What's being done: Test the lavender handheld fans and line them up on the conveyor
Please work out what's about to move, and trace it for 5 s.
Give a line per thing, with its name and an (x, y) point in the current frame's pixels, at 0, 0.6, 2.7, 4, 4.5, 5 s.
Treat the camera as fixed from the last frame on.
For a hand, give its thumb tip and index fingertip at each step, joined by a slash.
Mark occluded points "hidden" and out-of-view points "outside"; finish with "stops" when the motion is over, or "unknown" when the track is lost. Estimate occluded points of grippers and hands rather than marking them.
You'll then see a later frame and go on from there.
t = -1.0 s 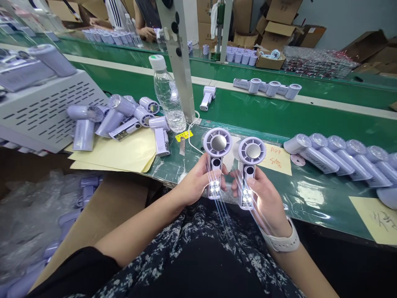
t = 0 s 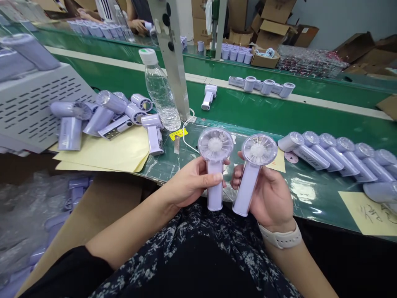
lavender handheld fan: (215, 164) (223, 162) (193, 149) (190, 147) stops
lavender handheld fan: (253, 168) (259, 169) (304, 174) (267, 182) (264, 174) (257, 187)
white wiping cloth: (225, 152) (225, 152) (225, 152) (254, 170) (248, 169) (243, 178)
left hand: (228, 176)/(226, 163) (222, 168)/(222, 154) (208, 148)/(198, 118) (261, 184)/(279, 156) (261, 179)/(267, 146) (247, 169)/(252, 175)
right hand: (260, 161)/(246, 165) (267, 164)/(251, 159) (268, 186)/(298, 147) (233, 194)/(261, 154) (235, 185)/(257, 154) (233, 192)/(251, 159)

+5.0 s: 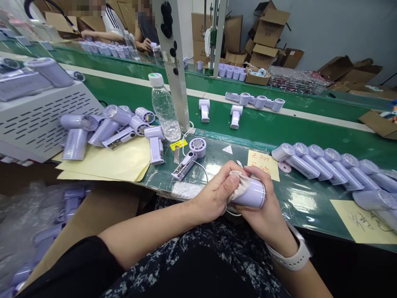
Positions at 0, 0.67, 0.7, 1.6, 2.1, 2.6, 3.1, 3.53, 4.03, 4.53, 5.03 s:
lavender handheld fan: (190, 158) (190, 158) (190, 158) (187, 149) (219, 165) (221, 165) (223, 168) (218, 163) (217, 162) (220, 164) (226, 163)
lavender handheld fan: (249, 193) (259, 191) (260, 191) (338, 188) (342, 194) stops
white wiping cloth: (238, 185) (251, 183) (254, 180) (209, 155) stops
left hand: (241, 177)/(247, 183) (258, 169)/(257, 182) (257, 165)/(258, 180) (192, 160)/(189, 153) (228, 195)/(218, 175) (226, 192)/(219, 171) (227, 196)/(221, 176) (227, 186)/(214, 168) (228, 185)/(214, 166) (227, 186)/(215, 164) (237, 181)/(224, 170)
right hand: (231, 200)/(246, 168) (235, 199)/(252, 165) (236, 199)/(253, 165) (319, 179)/(320, 170) (223, 175)/(228, 187) (222, 177)/(230, 190) (223, 180)/(233, 195) (222, 178)/(227, 180) (226, 174)/(231, 184) (226, 174)/(230, 184) (246, 173)/(253, 168)

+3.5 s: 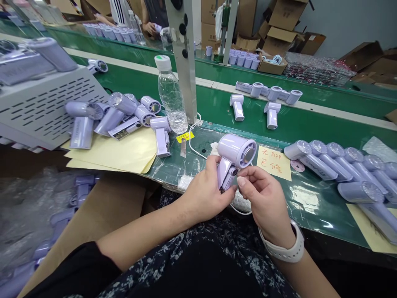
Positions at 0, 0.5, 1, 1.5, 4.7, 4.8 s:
lavender handheld fan: (232, 161) (232, 160) (236, 163) (243, 162) hidden hidden
lavender handheld fan: (237, 106) (237, 106) (237, 106) (237, 106) (260, 114) (251, 113)
left hand: (237, 185)/(223, 164) (238, 184)/(223, 163) (237, 184)/(224, 160) (248, 180)/(234, 167) unknown
right hand: (234, 177)/(238, 178) (239, 173)/(243, 183) (239, 173)/(242, 184) (261, 173)/(269, 168) (259, 120)/(262, 122) (255, 124)/(258, 127)

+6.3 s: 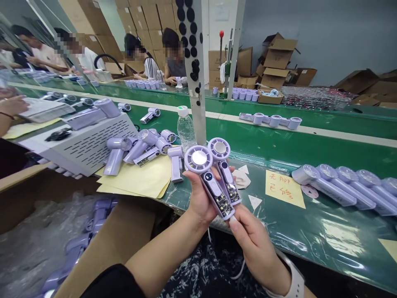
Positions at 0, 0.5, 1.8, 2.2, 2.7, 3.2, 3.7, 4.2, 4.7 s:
lavender handheld fan: (224, 166) (227, 168) (266, 195) (269, 195) (265, 196) (267, 198) (270, 196) (267, 197) (272, 210)
lavender handheld fan: (208, 175) (209, 185) (235, 184) (232, 186) (228, 186) (232, 187) (233, 188) (231, 188) (242, 198)
white charging cable: (214, 250) (228, 268) (253, 240) stops
left hand: (186, 167)/(217, 178) (184, 182)/(222, 187) (248, 206)/(243, 187) (243, 204)/(241, 187) (238, 197)/(235, 190) (241, 198)/(237, 191) (243, 208)/(240, 192) (242, 207)/(238, 190) (237, 190)/(234, 194)
right hand: (228, 216)/(227, 230) (234, 206)/(230, 225) (261, 209)/(259, 193) (265, 206)/(260, 197) (263, 202)/(256, 200) (265, 204)/(258, 199) (267, 211)/(258, 201) (264, 210)/(257, 200) (282, 207)/(266, 203)

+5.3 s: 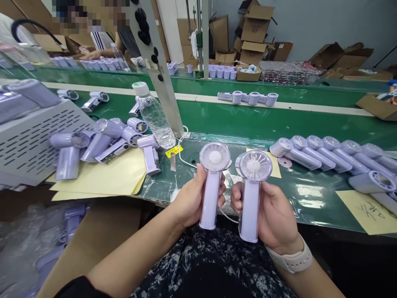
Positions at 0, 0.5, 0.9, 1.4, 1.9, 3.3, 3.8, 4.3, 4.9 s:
lavender handheld fan: (252, 190) (261, 189) (258, 186) (262, 210) (334, 185) hidden hidden hidden hidden
lavender handheld fan: (212, 180) (225, 182) (226, 183) (219, 209) (180, 186) hidden hidden (318, 182) (318, 182)
lavender handheld fan: (150, 153) (150, 153) (150, 153) (150, 153) (150, 153) (143, 148) (130, 148) (143, 165) (164, 176)
lavender handheld fan: (117, 147) (117, 147) (117, 147) (117, 147) (117, 147) (117, 147) (119, 139) (132, 154) (155, 162)
white charging cable: (228, 217) (228, 217) (228, 217) (228, 217) (228, 217) (228, 217) (228, 217) (219, 211) (221, 214)
left hand: (203, 162)/(224, 181) (223, 189)/(221, 170) (224, 186)/(214, 176) (219, 207)/(220, 195) (175, 166)/(169, 136) (160, 154)/(141, 149) (134, 159)/(127, 154) (148, 174)/(140, 169) (166, 189)/(160, 181)
right hand: (258, 175)/(244, 188) (270, 175)/(260, 167) (260, 175)/(253, 169) (249, 230)/(267, 183) (308, 194)/(298, 163) unknown

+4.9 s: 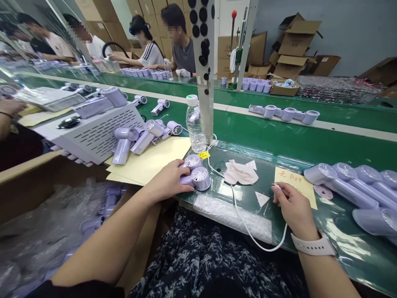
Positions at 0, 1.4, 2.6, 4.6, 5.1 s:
lavender handheld fan: (196, 179) (203, 168) (220, 175) (210, 167) (210, 167)
lavender handheld fan: (189, 165) (221, 163) (266, 186) (239, 107) (235, 104)
white charging cable: (248, 233) (222, 259) (258, 242) hidden hidden
left hand: (192, 191)/(188, 182) (179, 156)/(214, 175) (228, 190)/(228, 174) unknown
right hand: (272, 184)/(271, 188) (231, 215)/(229, 232) (252, 205)/(245, 185) (243, 110)/(248, 105) (222, 113)/(225, 103)

